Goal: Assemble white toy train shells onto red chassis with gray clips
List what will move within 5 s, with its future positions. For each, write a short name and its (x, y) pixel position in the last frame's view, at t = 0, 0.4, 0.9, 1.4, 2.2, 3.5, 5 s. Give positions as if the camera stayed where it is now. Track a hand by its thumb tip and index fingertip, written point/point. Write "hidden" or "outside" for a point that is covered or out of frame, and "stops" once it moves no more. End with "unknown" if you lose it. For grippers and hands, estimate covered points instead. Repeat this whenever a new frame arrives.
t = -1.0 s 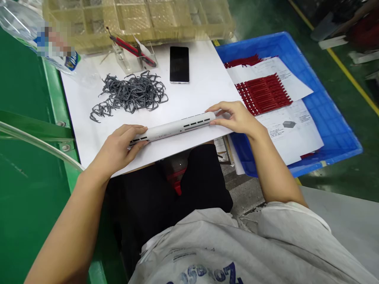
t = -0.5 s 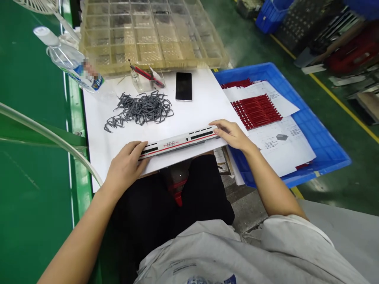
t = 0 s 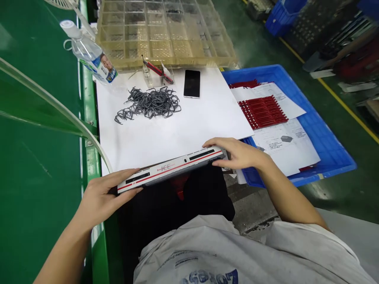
white toy train shell with red stripe: (171, 169) (165, 195) (160, 201) (158, 201) (151, 213) (180, 189) (133, 209)
left hand: (139, 186)/(139, 171) (123, 211)/(126, 192) (112, 221)/(116, 199) (119, 222)/(113, 204) (172, 220)/(167, 210) (165, 232)/(166, 223) (137, 208)/(149, 200)
right hand: (211, 165)/(202, 148) (195, 196)/(186, 174) (191, 204)/(191, 184) (188, 206)/(187, 180) (156, 184)/(153, 171) (196, 177)/(193, 156) (184, 106)/(182, 103)

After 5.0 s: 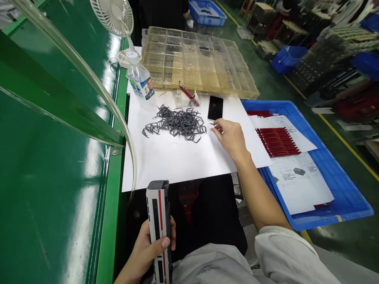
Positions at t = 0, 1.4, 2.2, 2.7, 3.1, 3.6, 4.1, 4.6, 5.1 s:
white toy train shell with red stripe: (160, 235) (182, 241) (196, 238) (192, 268) (178, 257) (163, 246) (166, 237) (182, 239) (197, 257)
small gray clip: (214, 125) (197, 220) hidden hidden hidden hidden hidden hidden hidden
small gray clip: hidden hidden hidden hidden hidden (199, 140) (204, 153) (193, 221) hidden
left hand: (169, 236)/(172, 225) (193, 252)/(184, 250) (200, 251)/(192, 250) (182, 279)/(189, 224) unknown
right hand: (212, 130)/(210, 127) (199, 238)/(183, 222) (218, 229)/(210, 218) (217, 208)/(208, 193) (193, 242)/(184, 225) (201, 143)/(197, 145) (204, 156)/(200, 153) (196, 233)/(181, 220) (220, 255)/(210, 238)

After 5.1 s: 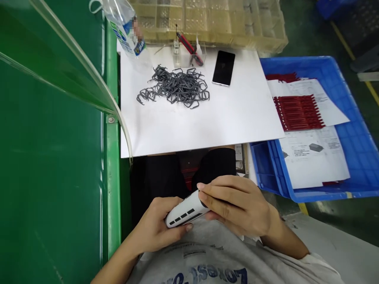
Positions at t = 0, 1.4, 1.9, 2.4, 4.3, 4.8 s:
long red chassis: hidden hidden hidden outside (182, 123) (181, 124)
right hand: (205, 212)/(193, 196) (274, 153)/(267, 151) (316, 128)/(307, 129) (374, 133)/outside unknown

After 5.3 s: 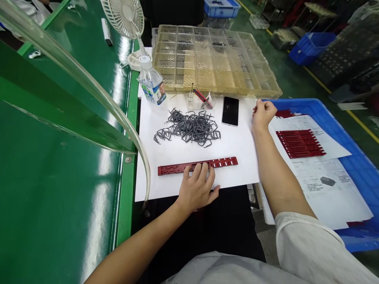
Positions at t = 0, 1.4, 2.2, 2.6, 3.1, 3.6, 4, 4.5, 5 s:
right hand: (258, 97)/(258, 109) (250, 98)/(253, 108) stops

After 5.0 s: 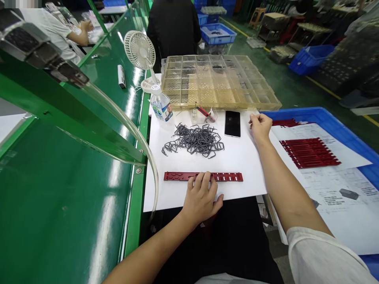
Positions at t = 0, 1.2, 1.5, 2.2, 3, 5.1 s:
white toy train shell with red stripe: (121, 76) (121, 76) (121, 76) (121, 76) (121, 76) (121, 102)
left hand: (221, 192)/(214, 181) (221, 193)/(214, 181) (220, 193)/(214, 180) (220, 192)/(214, 180) (221, 193)/(214, 180) (126, 137)/(120, 132)

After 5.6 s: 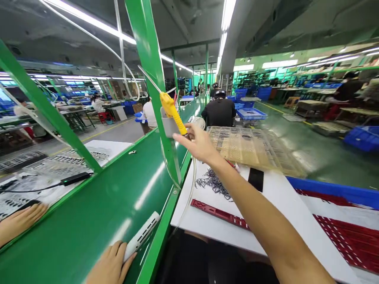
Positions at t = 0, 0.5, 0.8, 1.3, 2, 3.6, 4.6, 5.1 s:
white toy train shell with red stripe: (135, 243) outside outside (188, 277) (189, 266) outside (247, 268) (254, 223)
yellow air blow gun: (172, 110) (334, 280) outside outside outside (171, 109) hidden hidden
left hand: (130, 254)/(129, 256) outside outside (188, 282)/outside (189, 278)/outside outside outside/(225, 263) (228, 222)/(229, 213)
right hand: (174, 135)/(182, 132) outside outside outside outside (180, 140)/(185, 127) outside/(263, 263) (293, 237)/(284, 222)

